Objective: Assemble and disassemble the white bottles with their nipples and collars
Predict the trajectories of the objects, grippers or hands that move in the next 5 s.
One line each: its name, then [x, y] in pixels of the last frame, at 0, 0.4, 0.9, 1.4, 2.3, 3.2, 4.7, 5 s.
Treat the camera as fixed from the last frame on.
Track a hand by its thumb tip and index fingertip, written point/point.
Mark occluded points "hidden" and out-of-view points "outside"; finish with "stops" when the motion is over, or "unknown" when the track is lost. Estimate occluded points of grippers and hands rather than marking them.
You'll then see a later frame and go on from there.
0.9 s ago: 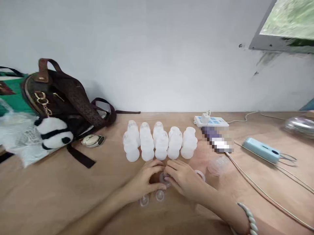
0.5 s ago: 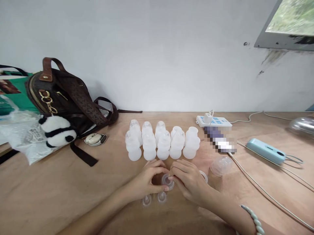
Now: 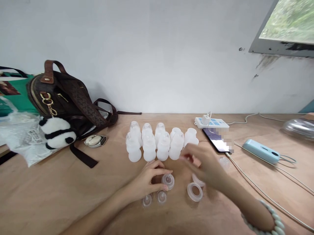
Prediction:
white bottle: [176, 133] [176, 134] [178, 145] [152, 161] [155, 167] [159, 172] stops
clear nipple: [168, 179] [168, 179] [167, 179] [168, 180] [183, 163] stops
translucent collar ring: [168, 182] [168, 182] [167, 182] [168, 182] [177, 163] stops
clear dome cap: [224, 162] [224, 162] [224, 162] [224, 162] [224, 162] [224, 162] [232, 154] [189, 165]
left hand: [170, 191]/[174, 175] [168, 189]/[173, 170] [160, 196]/[148, 149] [148, 170]/[146, 155] [146, 160]/[151, 165] [156, 175]/[156, 167] [158, 185]/[155, 167] [154, 186]/[151, 166]
right hand: [181, 156]/[183, 161] [181, 131]/[176, 133] [198, 141]/[201, 147] [169, 187]/[171, 182] [180, 170]/[174, 156] [176, 172]/[176, 166] [219, 150]/[225, 149] [179, 167]/[180, 160]

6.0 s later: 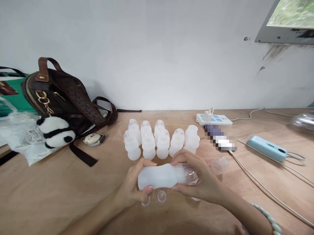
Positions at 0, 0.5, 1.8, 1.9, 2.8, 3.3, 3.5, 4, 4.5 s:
white bottle: [158, 177] [162, 175] [173, 130] stops
white bottle: [192, 144] [192, 144] [192, 144] [192, 144] [192, 144] [192, 144] [192, 144] [192, 144] [192, 156]
clear nipple: [189, 174] [193, 170] [174, 124] hidden hidden hidden hidden hidden hidden
clear nipple: [146, 202] [146, 202] [146, 202] [146, 198] [169, 175] [167, 178] [168, 177] [170, 173] [170, 173]
translucent collar ring: [180, 174] [184, 170] [173, 127] hidden hidden hidden hidden hidden hidden
translucent collar ring: [196, 198] [196, 198] [196, 198] [196, 198] [168, 178] [167, 180] [168, 179] [170, 176] [170, 175]
clear dome cap: [191, 175] [196, 170] [174, 123] stops
left hand: [153, 187]/[154, 168] [157, 190]/[159, 167] [165, 213]/[166, 185] [158, 233]/[160, 188] [169, 186]/[167, 165] [172, 190]/[169, 180] [173, 189]/[171, 179] [172, 191]/[173, 166] [167, 190]/[160, 153]
right hand: [171, 187]/[172, 168] [177, 185]/[182, 162] [199, 141]/[195, 140] [199, 179]/[193, 172] [167, 181]/[162, 171] [168, 171]/[170, 180] [172, 171]/[172, 181] [194, 144]/[195, 142] [215, 143]/[214, 153]

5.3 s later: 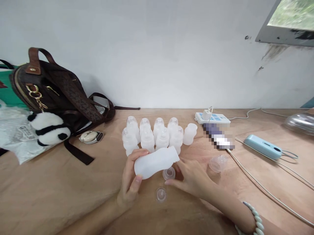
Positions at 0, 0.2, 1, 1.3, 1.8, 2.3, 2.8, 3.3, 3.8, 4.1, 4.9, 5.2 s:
white bottle: [156, 162] [155, 163] [156, 166] [162, 169] [159, 169] [158, 169] [160, 170] [165, 180] [160, 171] [153, 163] [153, 170] [154, 173]
clear nipple: [169, 172] [178, 166] [186, 168] [189, 165] [188, 162] [187, 164] [189, 171] [192, 171] [187, 162] [181, 157] [180, 172] [183, 175]
translucent collar ring: [169, 174] [176, 168] [179, 166] [182, 165] [181, 164] [180, 166] [181, 171] [185, 173] [179, 164] [173, 159] [172, 171] [175, 174]
clear dome cap: [219, 162] [219, 162] [219, 162] [219, 162] [219, 162] [219, 162] [219, 162] [219, 162] [228, 157] [204, 155] [186, 174] [188, 176]
left hand: [139, 175]/[146, 156] [138, 171]/[145, 156] [150, 164]/[151, 156] [158, 179]/[159, 166] [157, 177]/[156, 162] [156, 175]/[153, 161] [156, 173]/[155, 161] [161, 190]/[165, 188] [159, 180]/[157, 167] [148, 163]/[146, 158] [149, 160]/[149, 162] [153, 165]/[152, 165]
right hand: [168, 177]/[174, 172] [173, 169]/[175, 165] [179, 172]/[174, 157] [183, 153]/[179, 157] [184, 161]/[179, 159] [179, 175]/[176, 158] [177, 178]/[181, 168] [185, 163]/[189, 174] [218, 156]/[223, 155] [205, 159]/[201, 146] [171, 183]/[170, 162] [175, 182]/[175, 168]

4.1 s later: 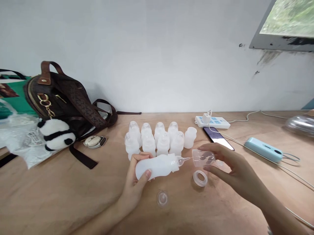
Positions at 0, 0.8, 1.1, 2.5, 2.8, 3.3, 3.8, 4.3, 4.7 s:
white bottle: [155, 166] [155, 172] [157, 174] [167, 171] [173, 176] [192, 148] stops
clear nipple: [182, 161] [181, 175] [184, 178] [191, 166] [190, 169] [197, 138] hidden hidden hidden
clear nipple: [162, 198] [162, 198] [162, 198] [162, 198] [162, 198] [162, 198] [162, 198] [169, 182] [169, 179]
translucent collar ring: [174, 163] [173, 174] [176, 177] [183, 168] [185, 171] [196, 141] hidden hidden hidden
translucent collar ring: [200, 178] [200, 178] [200, 178] [200, 178] [200, 178] [200, 178] [200, 178] [186, 169] [169, 180]
clear dome cap: [203, 158] [186, 176] [188, 178] [193, 164] [191, 166] [197, 137] stops
left hand: [150, 167]/[148, 162] [151, 164]/[151, 166] [155, 168]/[154, 168] [162, 180]/[161, 167] [170, 190]/[170, 172] [162, 182]/[167, 169] outside/[172, 190] [170, 192]/[170, 180] [174, 203]/[171, 170]
right hand: [205, 162]/[200, 149] [172, 185]/[172, 166] [176, 185]/[176, 171] [179, 176]/[185, 151] [173, 195]/[171, 170] [191, 151]/[195, 145] [193, 155]/[203, 159] [186, 174]/[185, 171] [167, 193]/[167, 177]

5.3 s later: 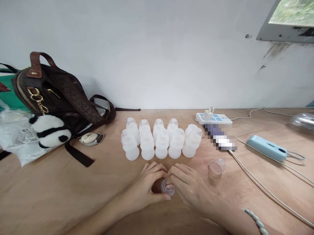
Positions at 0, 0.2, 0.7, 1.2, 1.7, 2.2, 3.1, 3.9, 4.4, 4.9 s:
white bottle: [190, 131] [190, 131] [190, 131] [225, 111] [154, 171] [150, 167] [156, 173] [156, 173] [156, 172] [158, 176]
clear nipple: [168, 187] [169, 185] [168, 179] [167, 180] [168, 181] [190, 170] hidden [183, 168] [182, 168] [186, 170]
translucent collar ring: [168, 189] [169, 187] [167, 182] [167, 182] [168, 182] [180, 168] [175, 170] [175, 171] [176, 170] [179, 171]
left hand: [174, 201]/[169, 186] [173, 199]/[172, 186] [168, 190]/[173, 170] [163, 180]/[160, 157] [152, 183]/[149, 167] [139, 161]/[143, 162] [148, 159]/[152, 166] [150, 158]/[155, 166] [147, 161]/[151, 166] [153, 175]/[154, 170]
right hand: [171, 180]/[169, 190] [170, 175]/[172, 186] [207, 132]/[198, 128] [235, 118]/[236, 122] [164, 186]/[167, 165] [179, 175]/[176, 160] [178, 173]/[169, 169] [180, 172]/[169, 174] [174, 177]/[170, 164] [177, 163]/[173, 161]

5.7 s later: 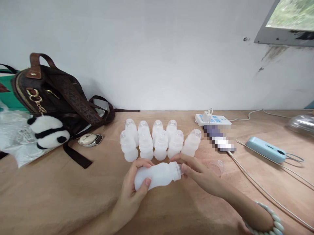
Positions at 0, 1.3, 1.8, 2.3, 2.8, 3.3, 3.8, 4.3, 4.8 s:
white bottle: [191, 147] [191, 147] [191, 147] [191, 147] [191, 147] [191, 147] [191, 147] [189, 143] [188, 132]
white bottle: [155, 176] [156, 187] [154, 178] [153, 180] [155, 186] [159, 183] [184, 184] [194, 158] [191, 149]
clear nipple: [183, 170] [186, 177] [185, 171] [185, 172] [189, 183] [193, 178] [192, 172] [202, 144] [198, 136]
translucent collar ring: [176, 171] [178, 178] [176, 173] [176, 174] [179, 182] [183, 178] [189, 176] [200, 148] [196, 140]
clear dome cap: [196, 135] [196, 135] [196, 135] [196, 135] [196, 135] [196, 135] [196, 135] [194, 132] [190, 125]
clear dome cap: [216, 168] [216, 168] [214, 170] [187, 173] [190, 184] [195, 178] [192, 171] [202, 143] [198, 136]
left hand: [149, 174]/[150, 170] [158, 201]/[155, 178] [154, 184]/[150, 169] [152, 186]/[149, 170] [156, 198]/[153, 175] [157, 199]/[154, 172] [178, 222]/[176, 185] [177, 219]/[176, 186] [175, 212]/[175, 188]
right hand: [176, 166]/[172, 170] [173, 173]/[176, 175] [208, 168]/[210, 175] [184, 171]/[183, 168] [172, 196]/[168, 174] [178, 191]/[183, 166] [190, 193]/[188, 184] [195, 166]/[198, 163] [191, 158]/[195, 158]

